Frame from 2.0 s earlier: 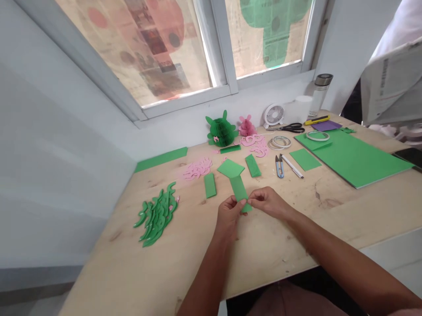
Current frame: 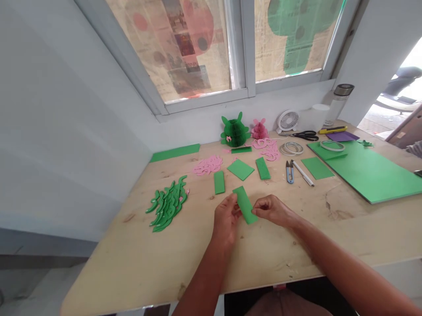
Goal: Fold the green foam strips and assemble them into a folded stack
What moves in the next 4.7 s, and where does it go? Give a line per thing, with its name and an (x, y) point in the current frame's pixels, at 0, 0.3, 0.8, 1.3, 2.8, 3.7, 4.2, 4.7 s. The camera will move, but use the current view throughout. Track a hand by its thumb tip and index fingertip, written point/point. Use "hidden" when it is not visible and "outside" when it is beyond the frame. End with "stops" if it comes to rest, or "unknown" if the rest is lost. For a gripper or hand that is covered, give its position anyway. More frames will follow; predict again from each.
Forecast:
green foam strip: (245, 205) (246, 200) (255, 206) (260, 209) (218, 183) stops
green foam strip: (241, 169) (241, 169) (241, 169) (241, 169) (238, 166) (244, 187) (245, 193) (251, 194)
left hand: (238, 195)/(240, 196) (253, 207)/(250, 208) (261, 214)/(255, 221) (261, 210)/(261, 222) (216, 189)/(215, 197) (238, 188)/(234, 187) (243, 192)/(244, 191) (248, 190)/(251, 195)
right hand: (253, 213)/(258, 219) (253, 209)/(258, 216) (254, 205)/(254, 209) (254, 202)/(256, 205) (242, 175)/(243, 177) (250, 181)/(252, 191) (255, 191)/(255, 176) (257, 195)/(254, 184)

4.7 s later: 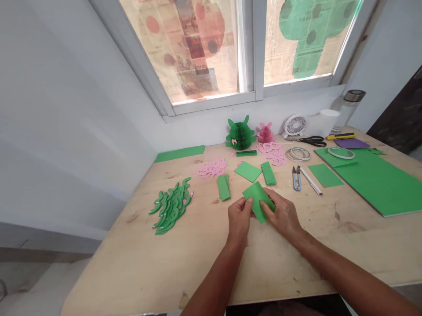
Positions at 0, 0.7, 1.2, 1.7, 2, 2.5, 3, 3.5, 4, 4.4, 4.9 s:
green foam strip: (258, 201) (251, 207) (260, 215) (260, 214) (261, 214) (263, 216) (263, 216) (263, 218) (262, 218) (261, 217) (259, 215)
left hand: (255, 197)/(257, 202) (251, 195)/(254, 194) (262, 205)/(270, 205) (267, 214)/(268, 215) (268, 215)/(268, 219) (264, 208)/(269, 216) (264, 210)/(267, 219) (263, 209)/(263, 218) (262, 208)/(262, 219) (261, 209)/(262, 218) (258, 208)/(260, 215)
right hand: (264, 202)/(260, 190) (258, 212)/(252, 197) (259, 201)/(258, 202) (261, 202)/(261, 201) (261, 202)/(260, 200) (261, 202)/(262, 203) (261, 202)/(262, 203) (261, 203)/(261, 203) (261, 203)/(261, 203) (260, 204)/(261, 205) (258, 205)/(257, 207)

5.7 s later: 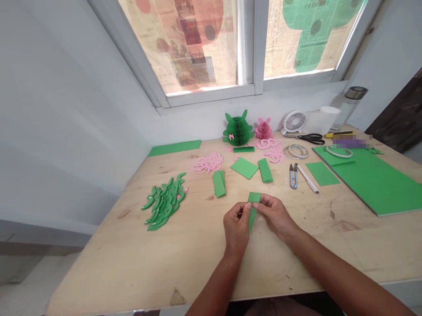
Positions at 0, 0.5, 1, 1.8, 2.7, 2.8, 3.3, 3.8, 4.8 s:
green foam strip: (253, 212) (251, 212) (250, 214) (249, 219) (250, 227) (249, 227) (248, 220) (247, 219) (247, 217)
left hand: (252, 205)/(254, 211) (250, 205)/(251, 213) (251, 206)/(252, 214) (249, 209)/(249, 217) (254, 216)/(250, 225) (253, 215)/(251, 225) (247, 216)/(244, 226) (247, 213)/(248, 220) (250, 212)/(246, 220)
right hand: (253, 205)/(251, 204) (255, 205)/(256, 207) (256, 204)/(258, 208) (259, 198)/(260, 204) (252, 207)/(254, 212) (252, 207)/(253, 213) (254, 204)/(255, 209) (253, 202)/(256, 208) (262, 205)/(259, 207)

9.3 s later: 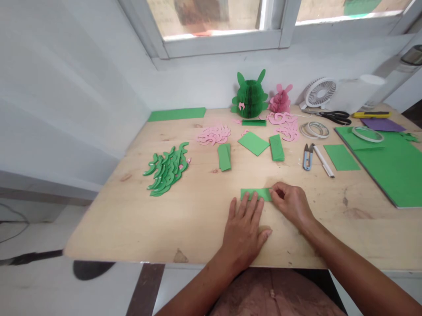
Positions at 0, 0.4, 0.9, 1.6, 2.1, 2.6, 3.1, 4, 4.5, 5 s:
left hand: (268, 230)/(264, 202) (267, 230)/(264, 203) (270, 231)/(264, 203) (269, 231)/(264, 203) (271, 231)/(264, 203) (270, 230)/(266, 203) (274, 229)/(268, 203) (245, 220)/(242, 198) (251, 224)/(250, 203) (249, 225)/(250, 203)
right hand: (271, 191)/(271, 197) (271, 191)/(271, 196) (272, 191)/(271, 196) (271, 190)/(272, 196) (271, 209)/(266, 205) (276, 213)/(268, 204) (276, 212)/(268, 204) (277, 212)/(269, 204) (259, 216)/(253, 203) (282, 219)/(277, 205)

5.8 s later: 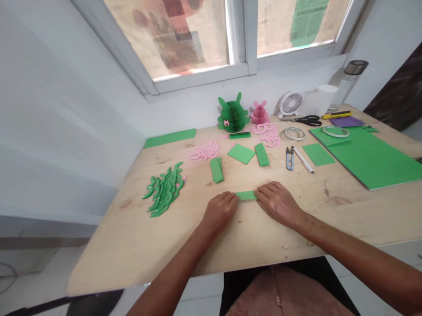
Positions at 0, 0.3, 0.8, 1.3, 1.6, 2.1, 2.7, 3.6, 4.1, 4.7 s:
green foam strip: (247, 196) (247, 182) (245, 193) (246, 196) (247, 198) (241, 193) (222, 177) (216, 167) stops
green foam strip: (241, 154) (241, 154) (241, 154) (241, 154) (241, 154) (241, 154) (241, 154) (239, 153) (239, 153) (250, 187)
left hand: (236, 203)/(240, 202) (225, 187)/(220, 174) (246, 190)/(251, 188) (238, 182)/(241, 187) (234, 190)/(233, 192) (233, 193)/(235, 190) (220, 182)/(217, 190) (218, 177)/(217, 177) (219, 181)/(221, 180) (238, 195)/(244, 191)
right hand: (259, 199)/(256, 197) (259, 189)/(258, 197) (252, 198)/(252, 207) (252, 199)/(256, 212) (255, 198)/(259, 209) (247, 185)/(254, 190) (242, 174)/(241, 176) (245, 161)/(245, 160) (247, 161)/(245, 165) (262, 192)/(260, 198)

